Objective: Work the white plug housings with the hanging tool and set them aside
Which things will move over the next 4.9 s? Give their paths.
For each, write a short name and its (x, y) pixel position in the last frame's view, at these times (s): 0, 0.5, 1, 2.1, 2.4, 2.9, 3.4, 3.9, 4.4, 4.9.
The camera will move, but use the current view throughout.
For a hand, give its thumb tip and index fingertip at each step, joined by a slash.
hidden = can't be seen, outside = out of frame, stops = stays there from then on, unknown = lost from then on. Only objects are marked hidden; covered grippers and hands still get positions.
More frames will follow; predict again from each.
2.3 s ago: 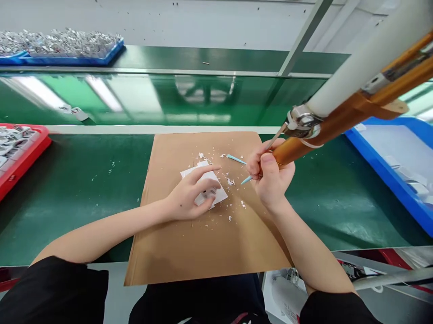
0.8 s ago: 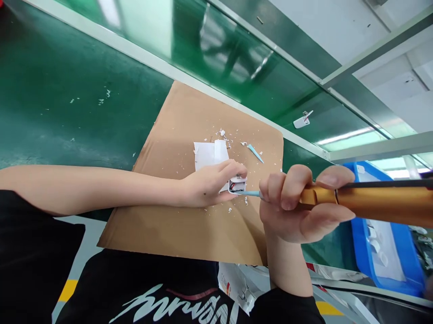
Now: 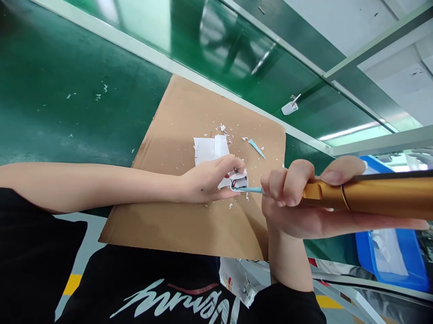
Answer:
orange hanging dispenser tool with blue nozzle: (386, 194) (384, 195) (383, 193) (386, 194) (388, 196) (428, 202) outside outside outside (419, 199)
white plug housing with wires: (238, 182) (238, 181) (237, 181) (236, 181) (235, 182) (241, 103) (226, 69) (215, 63) stops
white plug housing with wires: (290, 108) (290, 108) (290, 108) (290, 108) (290, 108) (290, 108) (250, 67) (217, 33) (253, 185) (248, 187)
left hand: (237, 191)/(238, 174) (236, 190)/(239, 174) (232, 187)/(247, 171) (234, 186)/(251, 172) (231, 185)/(247, 177) (235, 116)/(237, 104) (225, 76)/(226, 65) (205, 59)/(209, 46) (230, 181)/(246, 173) (235, 185)/(254, 178)
right hand: outside/(327, 191) outside/(324, 184) outside/(329, 186) outside/(332, 188) outside/(332, 186) outside/(331, 191) (409, 199)/(334, 176) (408, 201)/(329, 175) (432, 215)/(327, 184) outside/(325, 192)

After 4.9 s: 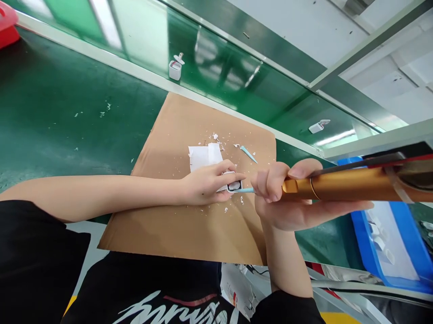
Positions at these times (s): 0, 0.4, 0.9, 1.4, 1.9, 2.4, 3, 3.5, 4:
orange hanging dispenser tool with blue nozzle: (362, 184) (356, 185) (355, 185) (353, 185) (354, 184) (356, 183) (355, 183) (362, 180) (406, 167)
white plug housing with wires: (233, 185) (232, 185) (233, 186) (232, 186) (232, 185) (234, 186) (234, 186) (233, 183) (223, 83)
left hand: (228, 188)/(244, 180) (233, 190)/(245, 180) (233, 191)/(246, 182) (229, 188)/(245, 179) (227, 187)/(247, 177) (230, 186)/(248, 180) (228, 187)/(246, 180) (223, 185)/(242, 173) (223, 90)/(223, 76)
right hand: (411, 216)/(293, 183) (406, 205)/(292, 185) (400, 202)/(298, 186) (395, 201)/(295, 180) (404, 204)/(296, 179) (385, 187)/(300, 182) (388, 188)/(300, 181) (401, 201)/(296, 176) (373, 181)/(298, 167)

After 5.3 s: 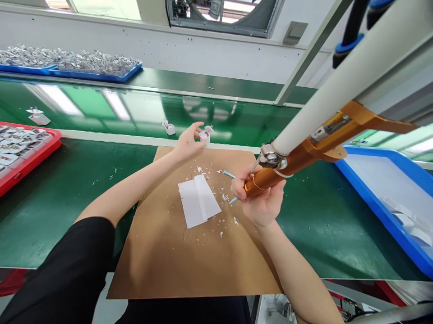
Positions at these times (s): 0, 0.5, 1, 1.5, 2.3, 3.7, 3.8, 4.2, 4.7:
orange hanging dispenser tool with blue nozzle: (294, 160) (293, 159) (294, 162) (281, 169) (258, 187) stops
white plug housing with wires: (204, 137) (200, 191) (205, 189) (201, 187) (211, 209) (207, 209) stops
left hand: (203, 142)/(204, 126) (193, 197)/(205, 201) (207, 192)/(208, 192) (200, 191)/(213, 181) (213, 214)/(223, 206) (212, 212)/(219, 204) (211, 212)/(220, 203) (211, 211)/(222, 198) (210, 210)/(222, 200)
right hand: (286, 177)/(244, 179) (286, 173)/(245, 176) (286, 175)/(244, 178) (285, 171)/(244, 177) (269, 184)/(232, 199) (297, 189)/(231, 193) (297, 189)/(233, 193) (288, 186)/(234, 192) (283, 184)/(238, 192)

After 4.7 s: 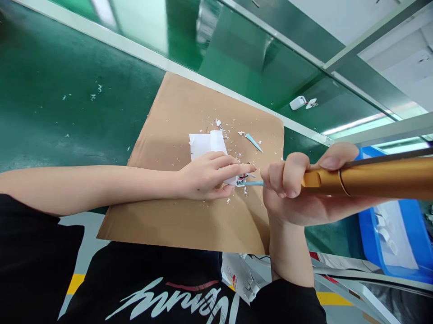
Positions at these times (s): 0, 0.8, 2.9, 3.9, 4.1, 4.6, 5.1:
orange hanging dispenser tool with blue nozzle: (383, 179) (382, 180) outside (432, 172) (422, 176) (412, 188) (408, 186)
white plug housing with wires: (298, 103) (298, 103) (267, 76) (235, 158) (238, 167) (240, 180) (241, 181)
left hand: (231, 178)/(253, 171) (230, 179)/(251, 170) (254, 78)/(259, 77) (222, 161)/(228, 151) (229, 170)/(227, 160) (236, 186)/(229, 171) (238, 189)/(230, 170)
right hand: (428, 188)/(328, 178) outside/(318, 174) (406, 169)/(324, 154) outside/(323, 161) outside/(319, 163) outside/(317, 178) outside/(315, 179)

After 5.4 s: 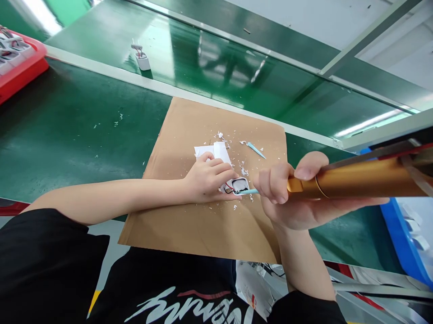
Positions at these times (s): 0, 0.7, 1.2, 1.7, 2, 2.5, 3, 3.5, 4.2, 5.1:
orange hanging dispenser tool with blue nozzle: (367, 178) (364, 178) (362, 178) (361, 177) (363, 179) (362, 178) (366, 173) (420, 141) (402, 156) (411, 158)
white plug housing with wires: (239, 185) (241, 185) (240, 185) (242, 185) (244, 187) (246, 188) (246, 189) (231, 83) (247, 81) (247, 81)
white wiping cloth: (214, 152) (214, 152) (214, 152) (214, 152) (214, 152) (214, 152) (214, 152) (214, 152) (220, 179) (242, 202)
left hand: (242, 196)/(234, 178) (241, 196)/(234, 178) (240, 193)/(235, 178) (237, 193)/(235, 179) (238, 194)/(235, 179) (237, 193)/(235, 179) (235, 191)/(235, 179) (227, 90)/(221, 87) (217, 170)/(225, 174) (245, 195)/(246, 191)
right hand: (400, 186)/(300, 181) (408, 188)/(300, 184) (405, 190)/(299, 179) (414, 195)/(299, 179) (399, 189)/(304, 182) (406, 191)/(303, 179) (395, 176)/(299, 177) (389, 164)/(306, 157) (392, 176)/(300, 160) (388, 183)/(302, 163)

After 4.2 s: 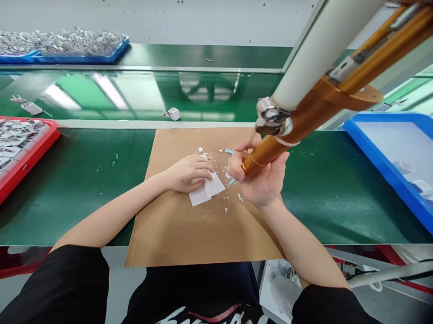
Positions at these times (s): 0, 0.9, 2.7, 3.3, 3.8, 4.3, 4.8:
orange hanging dispenser tool with blue nozzle: (292, 131) (291, 131) (295, 119) (303, 132) (265, 148) (253, 152) (256, 152)
white plug housing with wires: (250, 123) (250, 123) (219, 116) (205, 170) (203, 180) stops
white wiping cloth: (206, 186) (226, 202) (219, 176) stops
left hand: (203, 180)/(211, 182) (227, 194)/(229, 191) (211, 122)/(209, 123) (209, 182)/(220, 170) (225, 190)/(224, 178) (226, 193)/(222, 180) (226, 192)/(220, 182)
right hand: (291, 147)/(240, 153) (289, 152)/(237, 154) (292, 141)/(247, 144) (295, 151)/(238, 151) (279, 150)/(231, 161) (270, 151)/(227, 161) (270, 149)/(234, 167)

